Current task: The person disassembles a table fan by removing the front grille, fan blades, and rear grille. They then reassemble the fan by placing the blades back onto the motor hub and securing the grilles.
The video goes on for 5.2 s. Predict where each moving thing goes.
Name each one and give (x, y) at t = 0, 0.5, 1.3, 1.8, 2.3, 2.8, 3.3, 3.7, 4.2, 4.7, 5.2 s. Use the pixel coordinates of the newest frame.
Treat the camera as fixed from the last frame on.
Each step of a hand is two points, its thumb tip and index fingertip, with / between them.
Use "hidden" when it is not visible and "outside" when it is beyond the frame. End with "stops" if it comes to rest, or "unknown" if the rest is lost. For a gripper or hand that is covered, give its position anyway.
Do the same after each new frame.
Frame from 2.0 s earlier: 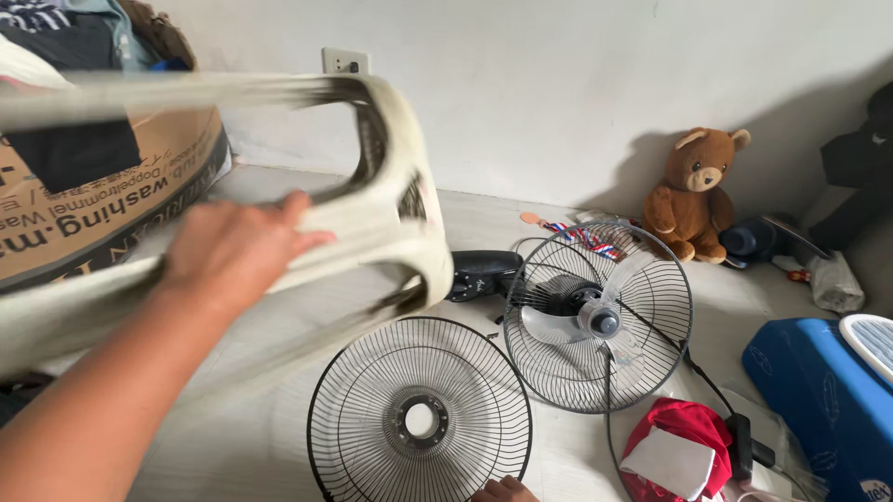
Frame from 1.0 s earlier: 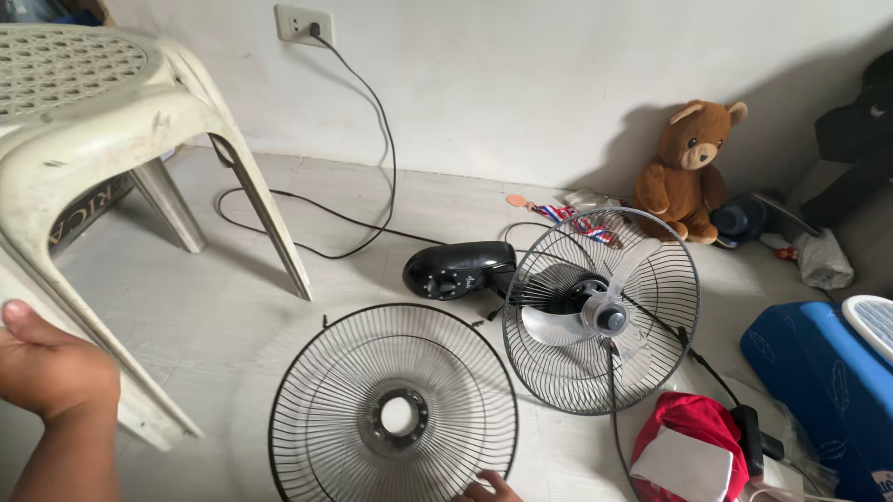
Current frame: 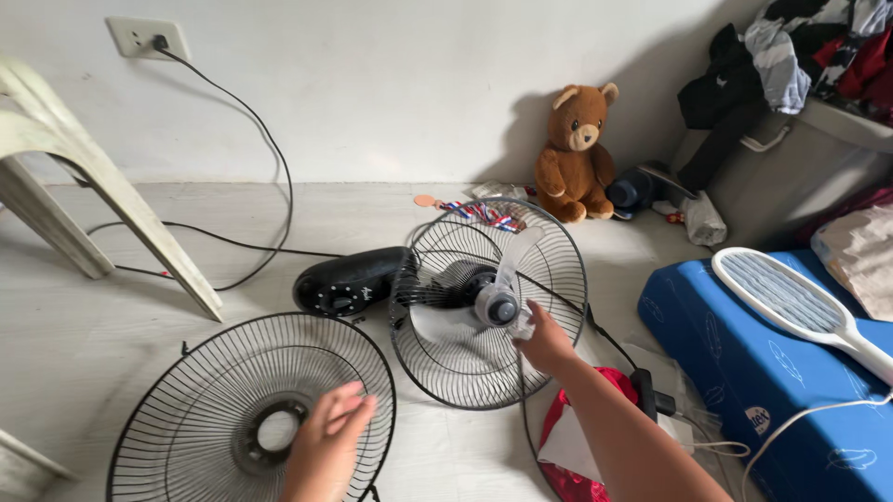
black fan body with rear grille: (469, 290) (477, 304) (482, 327) (483, 330) (482, 328) (486, 321) (489, 316) (496, 318) stops
translucent fan blades: (495, 305) (493, 324) (502, 353) (501, 353) (499, 351) (504, 338) (509, 341) (514, 344) (507, 337) stops
round black blade cap: (502, 310) (502, 310) (502, 310) (508, 359) (508, 357) (515, 343) stops
left hand: (368, 398)/(357, 385) (421, 396)/(404, 388) (417, 366)/(398, 351) (419, 359)/(403, 318) (419, 365)/(406, 321) (427, 366)/(413, 328) (429, 348)/(422, 336) (440, 315)/(450, 322) (427, 288)/(470, 275) (429, 286)/(476, 285) (433, 280)/(480, 284)
right hand: (517, 341)/(534, 300) (520, 366)/(512, 357) (510, 378)/(530, 367) (497, 375)/(529, 360) (498, 373)/(522, 359) (506, 358)/(529, 371) (548, 380)/(563, 360) (543, 383)/(554, 372) (512, 363)/(540, 347) (511, 357)/(535, 343) (508, 355)/(532, 347)

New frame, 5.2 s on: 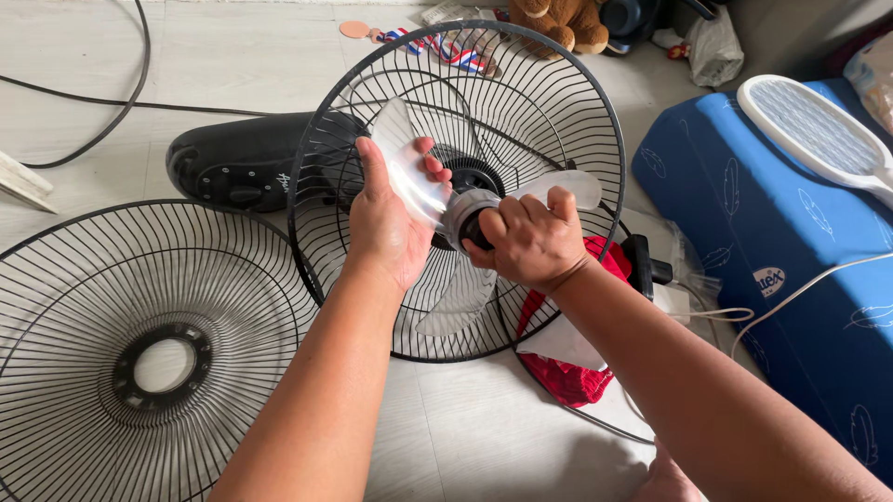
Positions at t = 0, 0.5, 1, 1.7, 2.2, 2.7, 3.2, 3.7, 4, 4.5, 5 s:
left hand: (357, 139)/(430, 143) (349, 145)/(423, 146) (330, 164)/(407, 152) (332, 172)/(407, 159) (333, 175)/(406, 162) (329, 179)/(404, 164) (334, 180)/(405, 168) (331, 175)/(406, 162) stops
right hand: (471, 240)/(502, 227) (465, 229)/(502, 230) (472, 232)/(509, 240) (464, 258)/(505, 216) (463, 252)/(513, 222) (464, 259)/(510, 231) (467, 258)/(504, 225) (467, 233)/(505, 239) (465, 234)/(504, 236) (481, 215)/(480, 262) (468, 222)/(503, 236)

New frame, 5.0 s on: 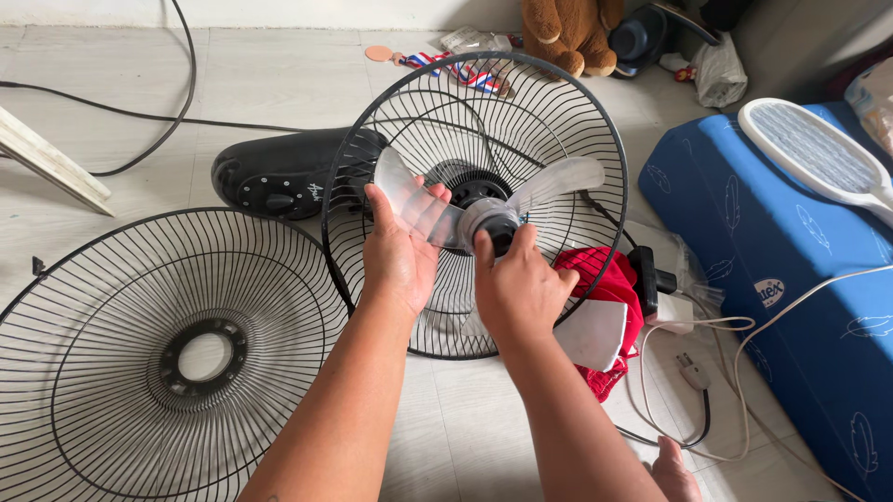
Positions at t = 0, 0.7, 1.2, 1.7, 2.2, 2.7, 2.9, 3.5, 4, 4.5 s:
round black blade cap: (495, 234) (500, 243) (309, 342) (274, 362) (244, 379) stops
left hand: (362, 188)/(421, 177) (366, 191)/(422, 183) (237, 246)/(272, 240) (263, 272)/(283, 264) (325, 257)/(337, 250) (357, 262)/(361, 252) (391, 263)/(390, 256) (463, 266)/(430, 248) (474, 276)/(439, 239) (481, 278)/(443, 231)
right hand: (482, 236)/(515, 250) (524, 230)/(496, 269) (298, 358)/(340, 353) (324, 374)/(300, 338) (279, 368)/(305, 343) (503, 260)/(524, 256) (498, 248)/(523, 245) (491, 246)/(509, 250) (488, 245)/(509, 242) (485, 246)/(496, 242)

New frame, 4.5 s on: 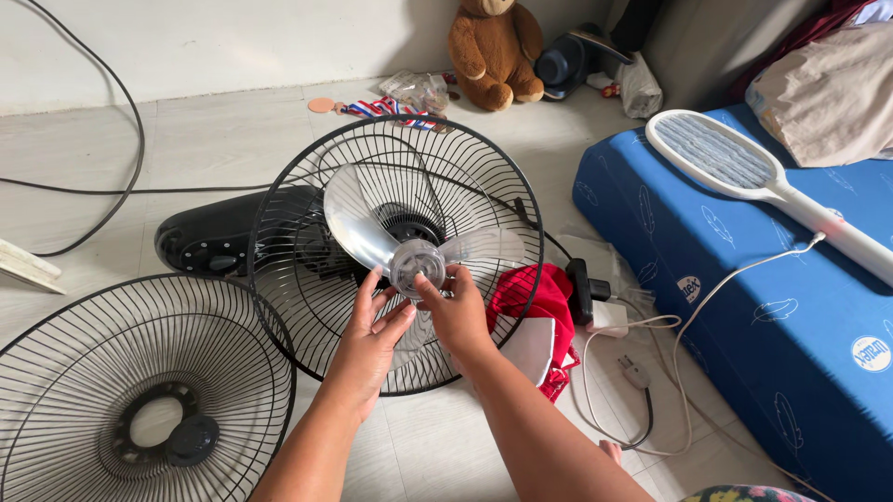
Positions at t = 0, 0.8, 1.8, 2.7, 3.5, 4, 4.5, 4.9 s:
translucent fan blades: (416, 266) (415, 268) (419, 274) (417, 296) (146, 387) (148, 418) (155, 426) (155, 426)
left hand: (410, 309)/(375, 268) (409, 307)/(374, 264) (413, 308)/(384, 266) (417, 329)/(374, 285) (59, 391)/(31, 431) (189, 348)/(139, 358) (262, 328)/(196, 306) (320, 311)/(222, 281)
right hand: (417, 277)/(432, 270) (417, 274)/(432, 273) (417, 291)/(434, 273) (419, 321)/(423, 291) (143, 420)/(198, 383) (193, 418)/(192, 404) (252, 439)/(257, 415) (397, 341)/(410, 347)

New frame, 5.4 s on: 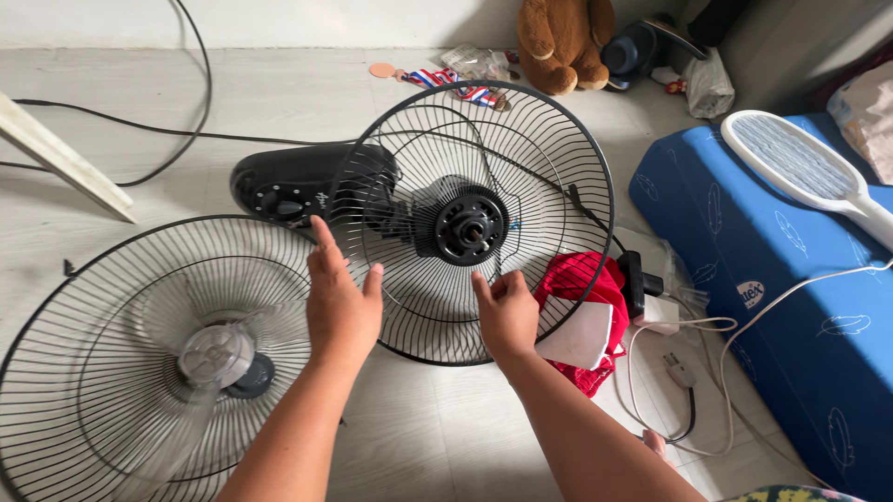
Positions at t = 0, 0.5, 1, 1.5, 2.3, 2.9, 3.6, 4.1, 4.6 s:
left hand: (378, 266)/(309, 219) (358, 274)/(310, 216) (344, 289)/(316, 213) (342, 286)/(315, 213) (381, 264)/(314, 206) (471, 266)/(458, 217) (481, 260)/(491, 218) (479, 260)/(487, 218) (486, 260)/(478, 218)
right hand: (475, 276)/(496, 296) (466, 269)/(495, 289) (461, 266)/(493, 284) (467, 259)/(508, 262) (481, 275)/(513, 270) (485, 291)/(511, 289) (487, 294)/(510, 295) (486, 296)/(509, 295) (485, 301)/(507, 295)

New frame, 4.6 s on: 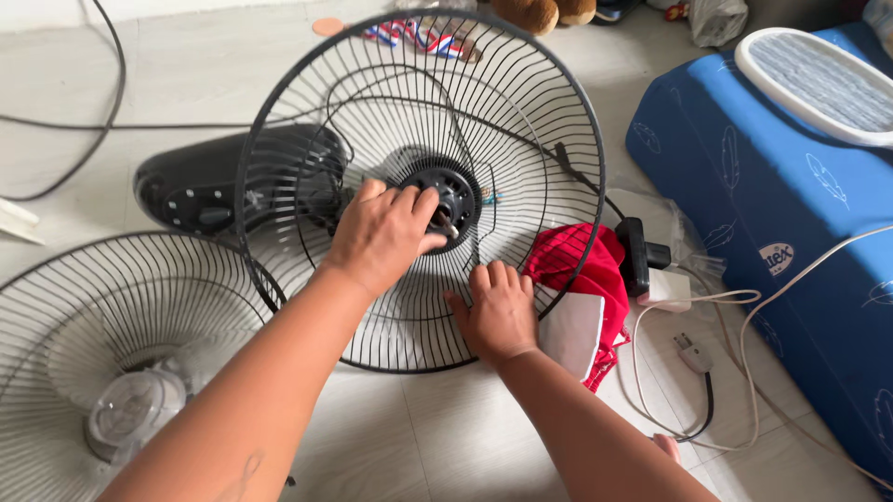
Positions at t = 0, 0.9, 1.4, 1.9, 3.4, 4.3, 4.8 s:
black fan body with rear grille: (433, 199) (471, 134) (542, 17) (434, 179) (312, 427) (419, 409) (430, 385)
left hand: (443, 248)/(427, 199) (269, 116)/(301, 121) (263, 190)/(316, 164) (330, 284)/(391, 278) unknown
right hand: (449, 292)/(475, 283) (666, 105)/(648, 133) outside outside unknown

